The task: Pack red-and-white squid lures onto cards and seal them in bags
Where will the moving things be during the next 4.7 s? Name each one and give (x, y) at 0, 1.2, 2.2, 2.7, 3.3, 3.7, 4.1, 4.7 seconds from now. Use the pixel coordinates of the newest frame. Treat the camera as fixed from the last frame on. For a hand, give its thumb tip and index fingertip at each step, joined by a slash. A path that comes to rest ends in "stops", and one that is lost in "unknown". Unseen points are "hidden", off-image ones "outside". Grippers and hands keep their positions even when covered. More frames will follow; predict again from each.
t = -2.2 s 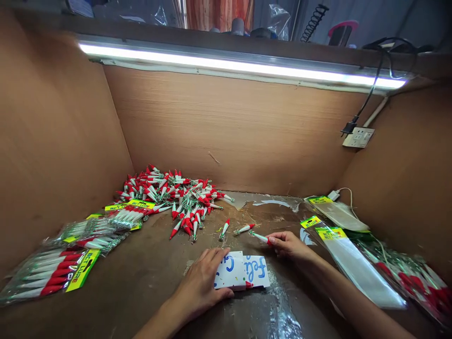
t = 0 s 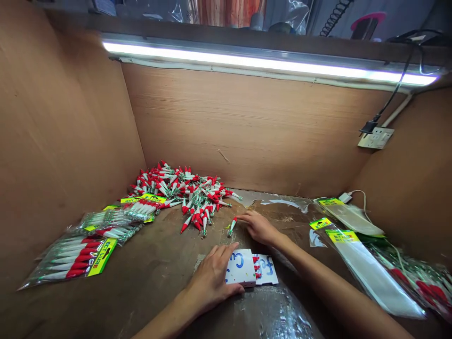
white card sleeve with blue lettering: (249, 268) (252, 265) (249, 267) (251, 268) (261, 263) (264, 268) (262, 274) (263, 275)
red-and-white squid lure: (232, 226) (263, 252) hidden hidden hidden hidden hidden hidden
red-and-white squid lure: (234, 195) (234, 195) (233, 194) (251, 190) (276, 244) (267, 252) hidden hidden
left hand: (240, 292)/(240, 245) (238, 284)/(240, 243) (239, 296)/(241, 246) (240, 295)/(240, 245) (241, 280)/(244, 241) (244, 289)/(247, 245) (245, 294)/(252, 262) (246, 293)/(252, 261)
right hand: (247, 225)/(237, 220) (272, 253)/(267, 255) (236, 191)/(236, 191) (254, 195)/(247, 187) (289, 243)/(282, 237) (272, 255)/(270, 253) (267, 262)/(260, 257) (344, 245)/(346, 251)

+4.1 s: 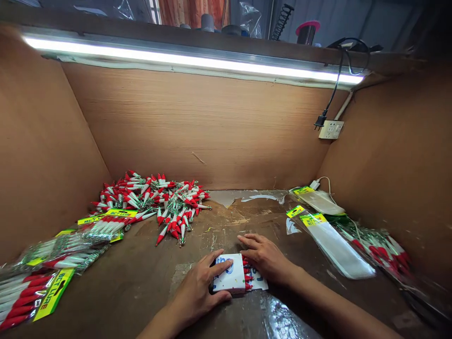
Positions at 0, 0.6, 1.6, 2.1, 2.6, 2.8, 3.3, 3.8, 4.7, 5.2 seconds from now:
white card sleeve with blue lettering: (238, 273) (238, 274) (237, 279) (237, 279) (237, 279) (230, 281) (250, 280) (255, 270) (236, 276) (237, 275)
clear bag with yellow header: (311, 234) (312, 232) (217, 276) (241, 334) (208, 263) (200, 254) (202, 263) (203, 269) (197, 277) (202, 274)
left hand: (226, 296)/(232, 263) (227, 295)/(231, 262) (223, 267)/(224, 269) (241, 324)/(251, 318) (208, 249)/(209, 261) (197, 241)/(201, 252) (202, 251)/(204, 263) (206, 258)/(203, 275) (232, 290)/(227, 281) (233, 294)/(231, 297)
right hand: (247, 259)/(240, 256) (314, 229)/(317, 234) (224, 266)/(230, 220) unknown

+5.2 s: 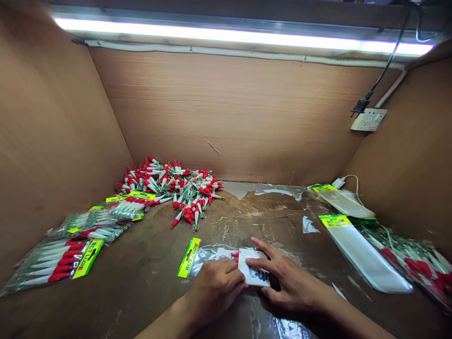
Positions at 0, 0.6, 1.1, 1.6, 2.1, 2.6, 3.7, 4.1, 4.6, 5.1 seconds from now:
white card sleeve with blue lettering: (251, 266) (248, 267) (269, 268) (235, 229) (247, 245) (265, 217) (295, 205) (304, 196) stops
clear bag with yellow header: (213, 259) (211, 259) (222, 261) (243, 253) (250, 288) (247, 272) (254, 275) (265, 266) (269, 271) (266, 267)
left hand: (244, 283)/(241, 285) (243, 288)/(247, 242) (264, 286)/(266, 247) (247, 247)/(249, 225) (232, 237)/(253, 223) (244, 242)/(261, 229) (260, 270)/(257, 227) (269, 278)/(263, 229) (273, 268)/(271, 248) (271, 266)/(267, 259)
right hand: (272, 294)/(249, 265) (263, 292)/(251, 265) (274, 281)/(282, 232) (285, 244)/(290, 217) (272, 228)/(265, 208) (278, 197)/(271, 195) (293, 203)/(303, 187) (283, 233)/(282, 242) (288, 229)/(282, 236) (284, 244)/(282, 240)

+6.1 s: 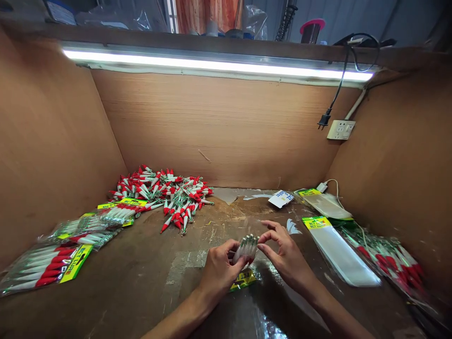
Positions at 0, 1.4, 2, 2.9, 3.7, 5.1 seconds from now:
clear bag with yellow header: (245, 258) (246, 263) (247, 275) (243, 276) stops
left hand: (248, 258)/(247, 254) (253, 263)/(251, 262) (249, 262)/(247, 256) (253, 271)/(250, 269) (254, 274)/(250, 259) (242, 245)/(245, 261)
right hand: (262, 244)/(262, 245) (260, 245)/(258, 248) (259, 244)/(257, 247) (258, 246)/(253, 247) (259, 248)/(258, 251) (256, 248)/(255, 233)

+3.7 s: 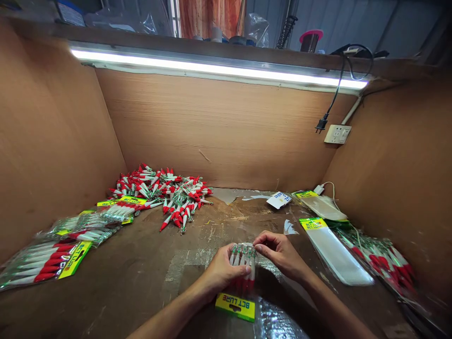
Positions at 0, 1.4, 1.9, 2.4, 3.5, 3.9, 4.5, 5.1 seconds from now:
clear bag with yellow header: (240, 276) (240, 276) (241, 285) (245, 282) (241, 280) (247, 282) (241, 288) (241, 294)
left hand: (252, 271)/(248, 257) (241, 243)/(243, 259) (243, 246)/(245, 257) (239, 240)/(243, 242) (234, 237)/(242, 240) (237, 236)/(246, 241) (240, 250)/(239, 255) (246, 274)/(252, 254)
right hand: (257, 246)/(256, 249) (254, 246)/(253, 231) (251, 250)/(257, 260) (259, 239)/(257, 231) unknown

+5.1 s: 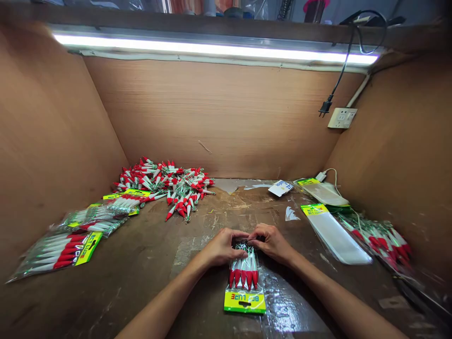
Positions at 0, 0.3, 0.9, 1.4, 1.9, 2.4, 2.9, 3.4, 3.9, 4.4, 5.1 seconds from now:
clear bag with yellow header: (244, 274) (244, 274) (243, 279) (242, 276) (231, 250) (144, 222) (224, 225) (231, 229) (229, 232) (231, 237) (224, 237)
left hand: (248, 256)/(254, 238) (246, 257)/(253, 246) (240, 284)/(246, 248) (245, 255)/(242, 246) (232, 238)/(235, 239) (142, 239)/(162, 230) (210, 234)/(228, 235) (228, 226)/(217, 208) (221, 223)/(230, 225) (220, 222)/(232, 227) (218, 224)/(222, 225)
right hand: (250, 242)/(250, 243) (254, 249)/(249, 251) (274, 275)/(255, 263) (255, 248)/(255, 249) (265, 235)/(258, 236) (293, 214)/(290, 207) (247, 231)/(241, 235) (245, 232)/(242, 244) (241, 237)/(240, 247) (241, 237)/(237, 239) (247, 229)/(243, 231)

